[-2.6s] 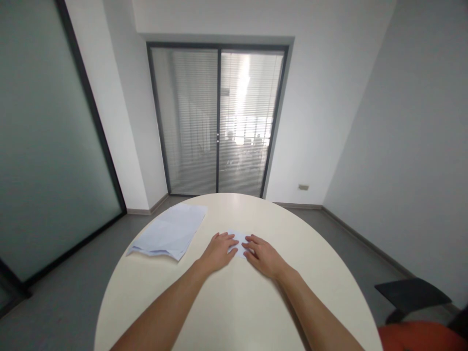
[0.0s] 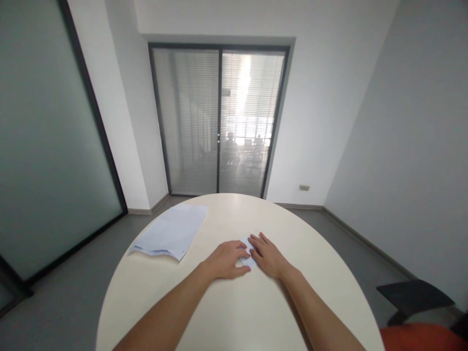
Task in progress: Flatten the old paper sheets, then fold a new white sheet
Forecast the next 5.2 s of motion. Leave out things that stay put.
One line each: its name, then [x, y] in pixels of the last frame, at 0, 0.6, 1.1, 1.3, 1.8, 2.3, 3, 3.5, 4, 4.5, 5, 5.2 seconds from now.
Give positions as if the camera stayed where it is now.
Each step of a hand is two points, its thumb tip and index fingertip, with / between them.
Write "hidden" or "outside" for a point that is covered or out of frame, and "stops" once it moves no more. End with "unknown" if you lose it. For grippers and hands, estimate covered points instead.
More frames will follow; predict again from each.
small folded white paper: [247, 253] [245, 248] [243, 245] [244, 244] [244, 245] [244, 246] [246, 249] [245, 251] stops
left hand: [249, 270]/[252, 260] [243, 258]/[243, 249] [242, 254]/[242, 246] [242, 256]/[242, 246] [244, 260]/[244, 249] [237, 248]/[240, 247] [236, 243]/[240, 242] [233, 244]/[239, 233] [234, 245]/[240, 240] [237, 248]/[245, 248] [235, 247]/[242, 246] [237, 247]/[241, 246]
right hand: [251, 251]/[247, 239] [254, 247]/[249, 240] [251, 249]/[248, 253] [251, 252]/[246, 249] [249, 251]/[244, 251] [252, 245]/[249, 248] [255, 242]/[252, 245] [253, 243]/[246, 237] [253, 246]/[246, 241] [252, 247]/[245, 245] [240, 259]/[239, 240] [238, 260]/[241, 240]

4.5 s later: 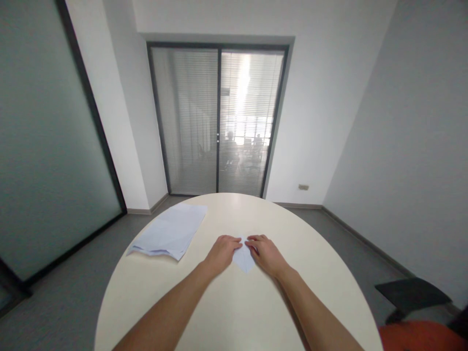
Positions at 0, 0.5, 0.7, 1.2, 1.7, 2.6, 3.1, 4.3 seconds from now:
left hand: [236, 247]/[244, 247] [234, 246]/[240, 245] [236, 246]/[240, 246] [238, 250]/[240, 242] [239, 250]/[239, 241] [238, 249]/[239, 240] [235, 248]/[238, 239] [239, 248]/[243, 246]
right hand: [251, 246]/[244, 244] [239, 258]/[238, 239] [237, 259]/[240, 239] [242, 256]/[241, 241] [244, 254]/[239, 247] [247, 251]/[243, 251] [244, 254]/[240, 252] [256, 243]/[255, 244]

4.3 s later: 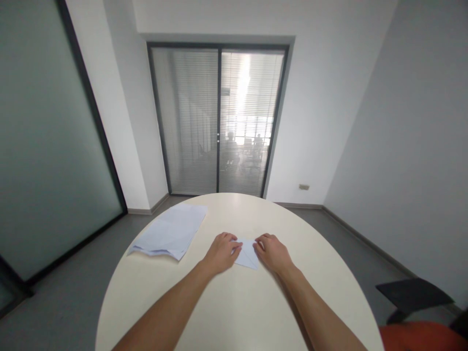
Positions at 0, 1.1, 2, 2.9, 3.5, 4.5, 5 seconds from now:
small folded white paper: [247, 253] [249, 263] [250, 262] [246, 239] [248, 238] [245, 243] [244, 241]
left hand: [240, 248]/[243, 245] [241, 254]/[241, 250] [242, 252]/[246, 244] [234, 234]/[234, 234] [231, 235]/[235, 233] [235, 249]/[238, 248] [234, 245]/[238, 243]
right hand: [256, 243]/[255, 244] [256, 243]/[257, 247] [249, 237]/[251, 241] [247, 247]/[262, 221] [261, 244]/[253, 241] [256, 252]/[245, 246] [253, 248]/[248, 249]

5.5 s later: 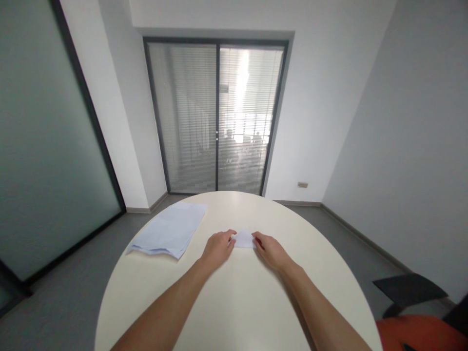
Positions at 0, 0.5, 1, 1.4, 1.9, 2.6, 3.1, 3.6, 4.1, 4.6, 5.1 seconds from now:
small folded white paper: [244, 240] [243, 240] [243, 242] [242, 246] [244, 248] [244, 249] [244, 250] [246, 249] [244, 245] stops
left hand: [234, 240]/[237, 234] [232, 242]/[238, 237] [235, 247]/[239, 247] [240, 250]/[242, 246] [239, 251]/[242, 249] [242, 255]/[245, 245] [242, 256]/[245, 241] [241, 255]/[244, 245] [238, 250]/[239, 240] stops
right hand: [255, 241]/[250, 239] [254, 242]/[247, 234] [250, 245]/[246, 244] [247, 251]/[240, 242] [247, 254]/[240, 246] [250, 255]/[245, 248] [249, 255]/[246, 250] [259, 253]/[255, 255] [261, 248]/[258, 250] [249, 253]/[245, 253] [258, 245]/[257, 251]

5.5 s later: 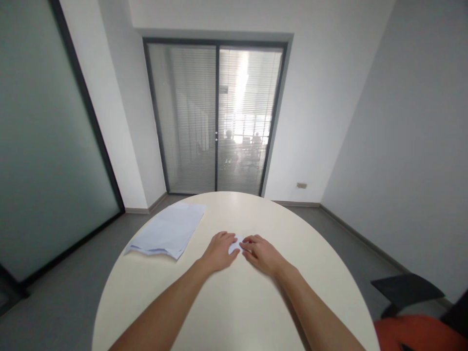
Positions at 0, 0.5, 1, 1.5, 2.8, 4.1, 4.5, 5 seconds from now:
left hand: [238, 250]/[238, 241] [235, 248]/[239, 239] [231, 248]/[232, 236] [223, 246]/[230, 235] [232, 245]/[235, 242] [235, 245]/[234, 244] [233, 241]/[234, 241] [234, 242]/[238, 232]
right hand: [245, 251]/[239, 249] [245, 252]/[238, 250] [245, 252]/[240, 251] [246, 252]/[240, 252] [244, 253]/[237, 250] [247, 246]/[241, 241] [250, 242]/[248, 234] [254, 234]/[251, 226]

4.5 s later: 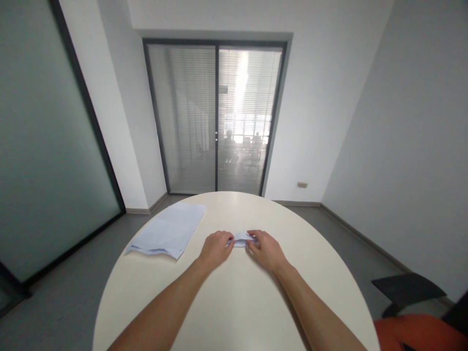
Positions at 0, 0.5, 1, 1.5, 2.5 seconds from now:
left hand: [233, 241]/[234, 241] [234, 241]/[238, 231] [232, 239]/[234, 234] [227, 238]/[230, 237] [236, 251]/[243, 249]
right hand: [250, 241]/[248, 234] [253, 233]/[251, 225] [251, 236]/[244, 229] [245, 245]/[239, 242] [247, 251]/[243, 244]

